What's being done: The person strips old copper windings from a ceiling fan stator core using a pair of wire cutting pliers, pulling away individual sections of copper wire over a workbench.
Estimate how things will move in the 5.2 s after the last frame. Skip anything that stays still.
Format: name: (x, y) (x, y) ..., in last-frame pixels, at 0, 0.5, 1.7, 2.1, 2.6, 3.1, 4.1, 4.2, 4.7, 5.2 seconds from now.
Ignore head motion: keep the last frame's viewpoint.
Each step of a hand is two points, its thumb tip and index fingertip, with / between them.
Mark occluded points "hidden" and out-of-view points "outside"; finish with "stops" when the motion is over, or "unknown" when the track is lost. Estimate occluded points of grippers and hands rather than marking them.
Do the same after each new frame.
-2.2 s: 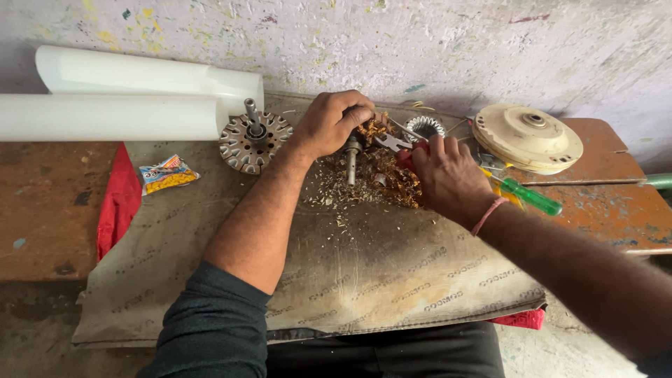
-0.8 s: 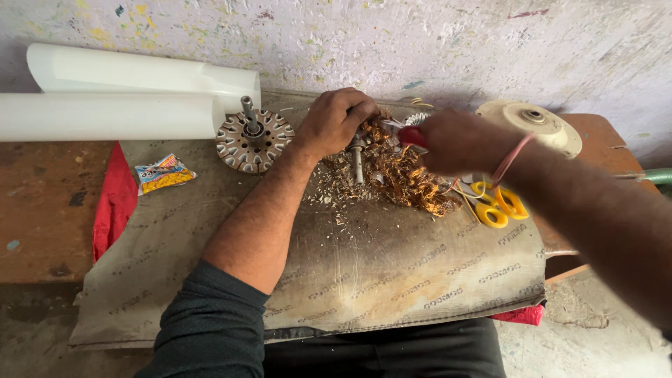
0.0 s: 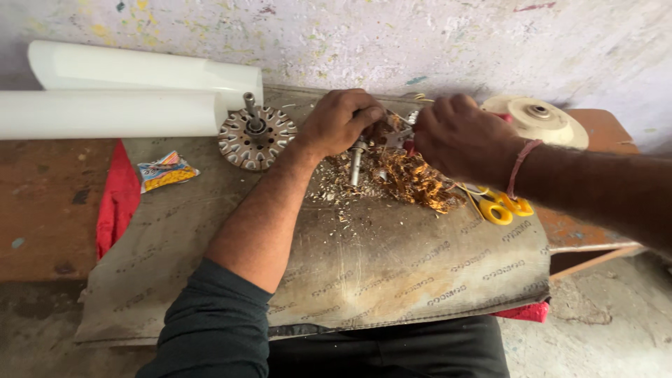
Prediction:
red-handled cutting pliers: (413, 145) (462, 97) (388, 91) (384, 93) (384, 95) (430, 74) (419, 124) (412, 135) (407, 142) (403, 145)
fan stator with old copper windings: (363, 134) (355, 122) (357, 120) (357, 121) (359, 127) (354, 126) (353, 132) (354, 134) (355, 136) (360, 137)
left hand: (378, 111)/(377, 117) (357, 92)/(356, 102) (355, 128)/(363, 117) (358, 130)/(353, 116) (361, 125)/(356, 108) (361, 104)/(350, 103) (372, 98)/(359, 119) (373, 100)/(358, 120) (377, 100)/(359, 110) (382, 103)/(372, 109)
right hand: (436, 147)/(430, 138) (447, 119)/(442, 98) (372, 109)/(373, 104) (368, 107)/(373, 105) (368, 108)/(372, 104) (408, 103)/(415, 75) (424, 149)/(427, 136) (420, 154)/(421, 142) (412, 165)/(414, 149) (407, 163)/(413, 153)

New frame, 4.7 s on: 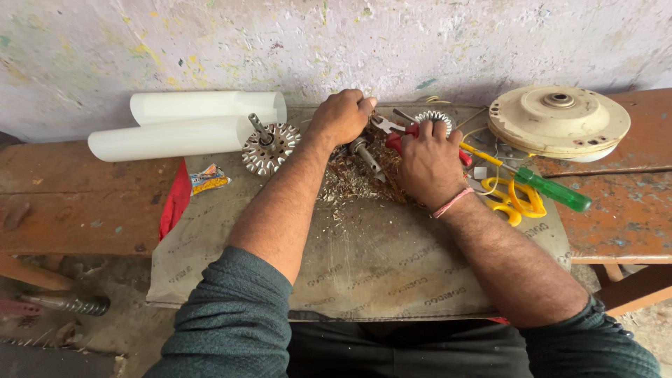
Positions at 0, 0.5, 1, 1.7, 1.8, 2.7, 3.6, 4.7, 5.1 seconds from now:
red-handled cutting pliers: (402, 136) (401, 140) (414, 131) (399, 134) (414, 116) (396, 93) (391, 95) (388, 103) (385, 103)
fan stator with old copper windings: (358, 135) (359, 136) (352, 133) (347, 131) (349, 132) (355, 121) stops
left hand: (372, 100)/(362, 112) (373, 102)/(371, 109) (366, 104)/(360, 116) (357, 102)/(358, 110) (357, 103)/(357, 108) (336, 94)/(340, 105) (349, 131)/(351, 118) (372, 134)/(345, 123) (368, 132)/(350, 132)
right hand: (408, 159)/(412, 142) (407, 157)/(415, 147) (420, 149)/(417, 137) (405, 144)/(404, 136) (416, 135)/(414, 122) (379, 110)/(382, 96) (371, 116)/(380, 106) (371, 118)/(383, 117) (370, 122)/(379, 116)

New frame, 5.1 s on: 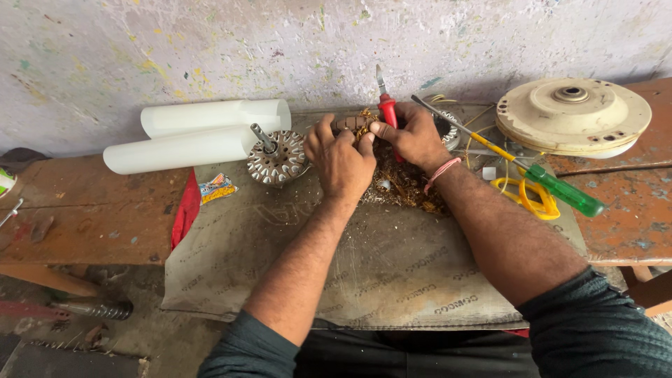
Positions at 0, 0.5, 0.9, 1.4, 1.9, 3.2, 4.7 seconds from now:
red-handled cutting pliers: (387, 108) (382, 116) (384, 115) (383, 118) (384, 116) (431, 74) (385, 136)
fan stator with old copper windings: (359, 131) (356, 143) (357, 143) (359, 147) (355, 140) (365, 136) (352, 145)
left hand: (372, 139)/(354, 140) (369, 150)/(353, 155) (368, 137)/(354, 119) (369, 136)/(361, 134) (365, 146)/(359, 131) (377, 139)/(371, 118) (362, 155)/(363, 122)
right hand: (373, 129)/(383, 122) (373, 138)/(377, 122) (374, 140)/(377, 126) (376, 139)/(377, 127) (376, 136)/(383, 122) (408, 110)/(414, 86) (405, 156)/(406, 149)

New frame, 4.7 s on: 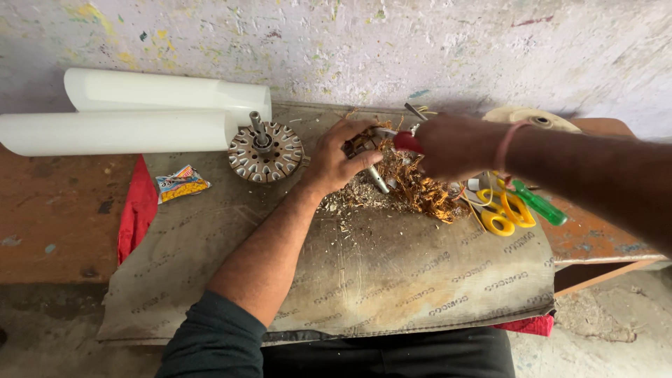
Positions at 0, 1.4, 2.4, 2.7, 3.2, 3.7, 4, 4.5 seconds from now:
red-handled cutting pliers: (407, 142) (411, 155) (427, 171) (450, 169) (416, 162) (419, 172) (444, 193) (449, 156)
fan stator with old copper windings: (364, 146) (365, 147) (364, 146) (364, 146) (365, 147) (367, 150) (365, 147) (380, 153)
left hand: (379, 158)/(375, 124) (379, 158)/(374, 124) (377, 159)/(370, 127) (377, 158)/(371, 131) (377, 158)/(368, 127) (377, 159)/(369, 129) (375, 159)/(367, 130) (383, 160)/(395, 131)
right hand: (431, 163)/(424, 156) (426, 176)/(429, 152) (427, 177)/(422, 191) (462, 177)/(453, 167) (415, 180)/(429, 167) (408, 187)/(414, 192) (438, 215)/(448, 213) (437, 174)/(446, 153)

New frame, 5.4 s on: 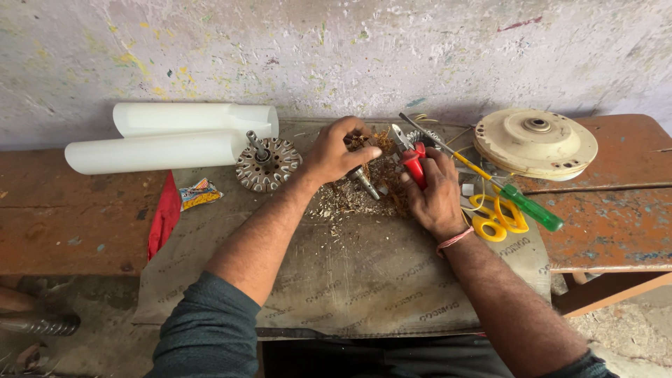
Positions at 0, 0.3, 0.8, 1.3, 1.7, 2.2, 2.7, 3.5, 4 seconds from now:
red-handled cutting pliers: (414, 162) (412, 161) (406, 159) (395, 134) (368, 135) (383, 141) (393, 168) (381, 166) (413, 192)
fan stator with old copper windings: (357, 148) (355, 148) (352, 155) (345, 146) (338, 147) (339, 149) (341, 152) stops
left hand: (374, 155)/(367, 136) (363, 136)/(365, 135) (360, 129)/(365, 131) (356, 161)/(354, 128) (350, 161)/(351, 130) (349, 163)/(350, 130) (349, 166)/(352, 132) (348, 166)/(351, 135) (347, 166)/(349, 138)
right hand: (404, 176)/(411, 156) (404, 175)/(412, 157) (407, 174)/(411, 153) (426, 154)/(408, 141) (395, 149)/(390, 139) (389, 166)/(405, 161) (385, 184)/(390, 188) (386, 187)/(401, 179) (404, 214)/(417, 222)

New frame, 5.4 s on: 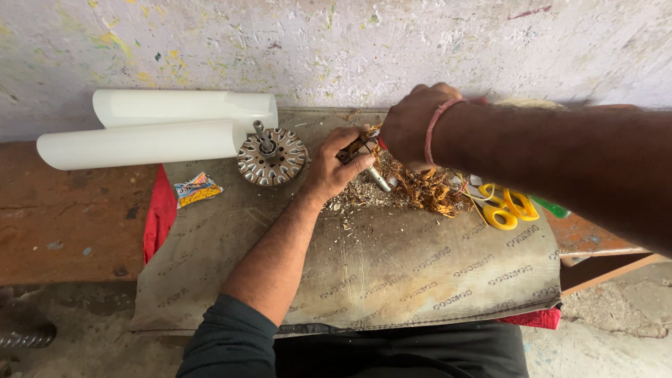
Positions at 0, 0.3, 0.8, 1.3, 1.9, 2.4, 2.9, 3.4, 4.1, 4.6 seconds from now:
red-handled cutting pliers: (382, 142) (409, 153) (421, 199) (449, 171) (452, 168) (464, 137) (433, 100) (409, 139) (456, 112) (387, 109)
fan stator with old copper windings: (358, 148) (357, 148) (360, 148) (358, 141) (365, 136) (361, 133) (358, 126) (355, 125) (360, 129) (358, 136)
left hand: (373, 161)/(366, 131) (370, 162)/(365, 131) (371, 161)/(364, 131) (363, 148)/(353, 120) (371, 128)/(373, 116) (360, 120)/(363, 106) (351, 110)/(354, 96) (347, 108)/(351, 96) (360, 118)/(360, 116) (367, 132)/(360, 120)
right hand: (417, 150)/(413, 140) (410, 180)/(429, 182) (418, 217)/(426, 210) (451, 189)/(455, 177) (441, 202)/(460, 165) (472, 154)/(455, 128) (416, 115)/(429, 110) (402, 151)/(400, 131) (457, 106)/(436, 108) (375, 132)/(388, 113)

